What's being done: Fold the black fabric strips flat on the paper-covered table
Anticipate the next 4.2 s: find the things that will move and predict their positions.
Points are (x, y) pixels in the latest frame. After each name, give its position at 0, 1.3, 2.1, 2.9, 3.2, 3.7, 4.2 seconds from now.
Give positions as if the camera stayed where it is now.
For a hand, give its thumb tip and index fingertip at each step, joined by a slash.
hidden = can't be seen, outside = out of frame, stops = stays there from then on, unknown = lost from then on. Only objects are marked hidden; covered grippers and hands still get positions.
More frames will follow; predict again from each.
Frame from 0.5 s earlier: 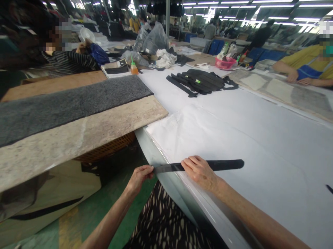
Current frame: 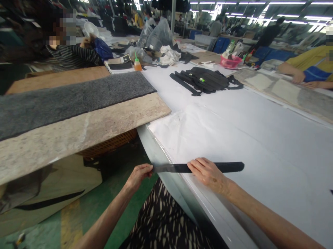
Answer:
black fabric strip: (197, 167) (184, 167) (190, 167) (183, 168) (174, 169) (174, 169) (178, 167)
left hand: (153, 167)/(152, 172) (145, 161)/(144, 164) (172, 166)/(169, 172) (160, 167)/(156, 174) (155, 168)/(153, 173) (173, 166)/(170, 173) (174, 162)/(171, 170)
right hand: (194, 167)/(188, 165) (186, 166)/(184, 168) (201, 163)/(195, 164) (196, 165)/(194, 166) (187, 166)/(186, 171) (187, 167)/(185, 169) (196, 168)/(190, 166)

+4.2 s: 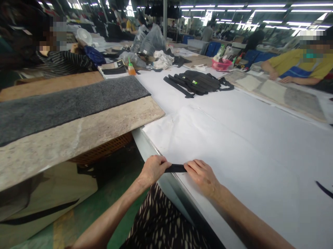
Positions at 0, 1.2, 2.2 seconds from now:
left hand: (169, 164)/(166, 172) (162, 167)/(157, 174) (160, 168)/(156, 175)
right hand: (190, 168)/(185, 167) (179, 166)/(179, 170) (193, 165)/(187, 165)

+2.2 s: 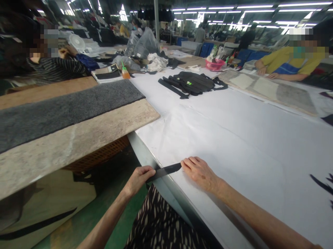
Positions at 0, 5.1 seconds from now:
right hand: (189, 166)/(183, 166) outside

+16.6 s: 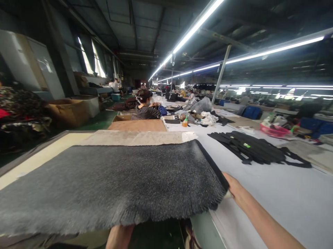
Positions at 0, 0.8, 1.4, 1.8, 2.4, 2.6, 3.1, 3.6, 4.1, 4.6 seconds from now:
grey felt-covered board: (114, 185) (122, 182) (122, 182) (122, 182) (122, 182) (122, 182) (122, 182) (122, 182) (122, 182) (134, 178)
left hand: (129, 204)/(130, 201) (166, 248)/(166, 240) outside outside (199, 217)/(199, 215) (203, 210)/(204, 211) (208, 202)/(212, 209) (223, 207)/(221, 211) (223, 201)/(224, 200) (221, 208)/(222, 201)

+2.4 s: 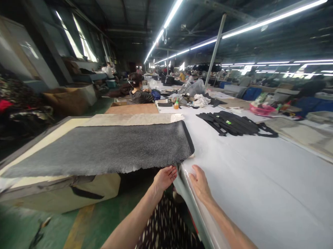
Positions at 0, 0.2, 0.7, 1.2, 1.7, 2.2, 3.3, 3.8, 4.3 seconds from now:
grey felt-covered board: (108, 149) (108, 149) (108, 149) (108, 149) (108, 149) (125, 146) (128, 143) stops
left hand: (172, 168)/(172, 167) (176, 164)/(176, 164) (178, 158)/(181, 162) (185, 158)/(185, 162) (189, 157)/(189, 156) (187, 161)/(189, 157) (186, 153)/(186, 157) (186, 151)/(186, 154) (186, 149)/(186, 152)
right hand: (192, 174)/(191, 167) (193, 175)/(191, 168) (195, 167)/(194, 166) (198, 164)/(198, 164) (198, 151)/(197, 154) (197, 158)/(194, 157) (198, 155)/(194, 153) (197, 152)/(193, 152) (193, 149)/(192, 151)

